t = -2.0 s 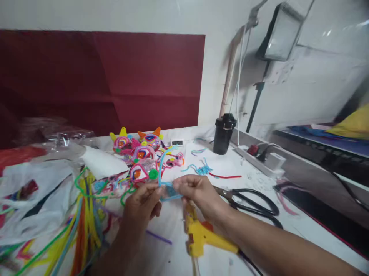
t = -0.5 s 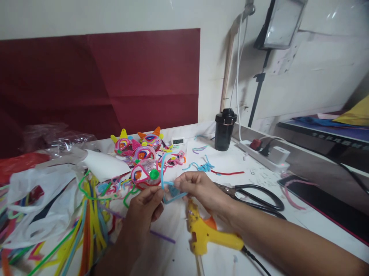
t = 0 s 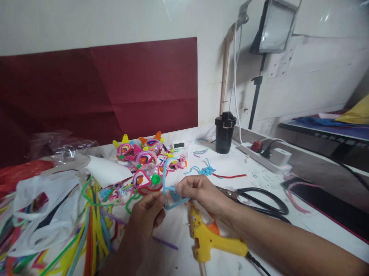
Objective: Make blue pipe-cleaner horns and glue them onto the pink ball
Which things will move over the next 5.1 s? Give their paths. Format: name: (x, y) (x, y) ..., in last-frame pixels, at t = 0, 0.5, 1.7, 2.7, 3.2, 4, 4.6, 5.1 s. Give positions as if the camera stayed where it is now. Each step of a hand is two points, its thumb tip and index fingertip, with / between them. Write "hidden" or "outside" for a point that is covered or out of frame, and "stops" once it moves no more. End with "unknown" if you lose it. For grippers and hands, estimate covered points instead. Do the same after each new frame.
left hand: (167, 195)/(166, 205) (168, 195)/(167, 201) (170, 198)/(167, 195) (172, 199)/(166, 197) (166, 193)/(160, 195) (166, 195)/(163, 198) (167, 196)/(164, 204) (167, 196)/(167, 204)
right hand: (176, 190)/(177, 194) (176, 190)/(177, 194) (177, 192)/(177, 195) (179, 195)/(179, 196) (176, 180)/(177, 191) (172, 194)/(181, 203) (173, 192)/(183, 196) (175, 187)/(178, 172)

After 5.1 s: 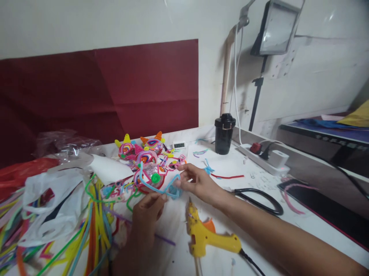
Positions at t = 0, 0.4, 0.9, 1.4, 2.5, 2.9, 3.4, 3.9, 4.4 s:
light blue pipe cleaner: (167, 190) (167, 195) (167, 196) (170, 197) (183, 213) (183, 212) (180, 203) (178, 199) (176, 197)
left hand: (166, 195)/(165, 202) (171, 200)/(168, 210) (170, 202)/(172, 210) (171, 202)/(171, 210) (182, 216)/(180, 227) (182, 213)/(179, 226) (177, 204)/(177, 214) (174, 201)/(174, 210) (170, 201)/(171, 208)
right hand: (174, 186)/(176, 171) (174, 195)/(169, 197) (175, 195)/(172, 201) (172, 192)/(173, 199) (183, 206)/(176, 210) (183, 205)/(181, 208) (183, 205)/(177, 207) (182, 207)/(172, 207) (179, 209)/(174, 209)

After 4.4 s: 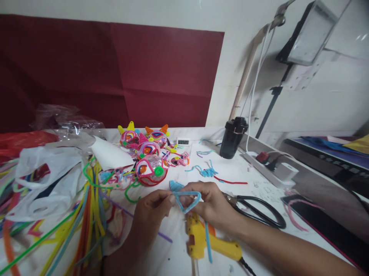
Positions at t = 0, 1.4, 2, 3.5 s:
right hand: (184, 206)/(179, 206) (181, 203)/(177, 199) (186, 206)/(179, 199) (182, 201)/(188, 205)

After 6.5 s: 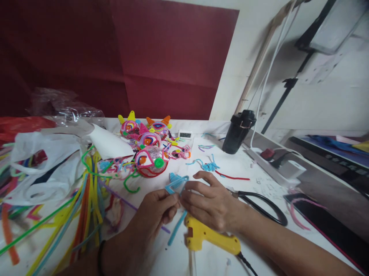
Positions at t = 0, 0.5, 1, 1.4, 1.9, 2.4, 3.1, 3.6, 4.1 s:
light blue pipe cleaner: (175, 186) (175, 190) (175, 194) (176, 191) (177, 192) (178, 192) (187, 185) (200, 171) (197, 169)
right hand: (189, 206)/(183, 207) (188, 203)/(185, 207) (187, 201)/(185, 206) (186, 206)/(184, 204) (186, 200)/(187, 203) (185, 207)/(187, 211) (191, 187)/(190, 187) (201, 168)/(205, 167) (199, 167)/(201, 169)

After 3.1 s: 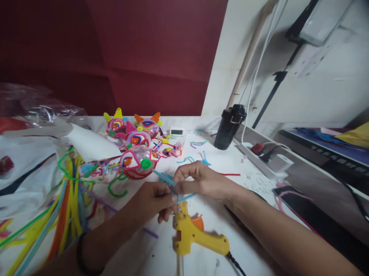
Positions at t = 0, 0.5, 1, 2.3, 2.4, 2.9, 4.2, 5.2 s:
light blue pipe cleaner: (174, 189) (187, 173) (184, 171) (183, 180) (182, 179) (180, 176) (179, 176) (180, 182)
left hand: (180, 197)/(173, 209) (188, 178)/(184, 189) (184, 179)/(180, 188) (184, 189)/(176, 198) (182, 187)/(175, 196) (181, 185)/(174, 195) (181, 183)/(172, 196) (180, 171)/(171, 179)
right hand: (177, 190)/(176, 190) (186, 171)/(191, 169) (186, 169)/(188, 170) (185, 181)/(189, 179) (183, 177)/(188, 176) (179, 176)/(184, 174) (180, 172)/(186, 168) (184, 181)/(186, 181)

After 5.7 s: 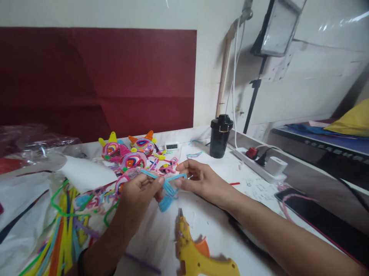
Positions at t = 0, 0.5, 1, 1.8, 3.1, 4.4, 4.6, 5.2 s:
light blue pipe cleaner: (168, 189) (167, 184) (169, 183) (171, 185) (170, 186) (175, 188) (173, 189) (172, 180)
left hand: (164, 178)/(159, 190) (162, 175)/(161, 184) (166, 177)/(161, 177) (167, 181)/(162, 181) (166, 183)/(163, 185) (175, 187)/(169, 194) (171, 184)/(167, 181) (171, 187)/(170, 181)
right hand: (174, 186)/(178, 174) (170, 188)/(179, 191) (173, 184)/(178, 189) (175, 187)/(184, 192) (174, 188)/(183, 194) (172, 196)/(179, 200) (172, 191)/(177, 194) (170, 183)/(176, 189)

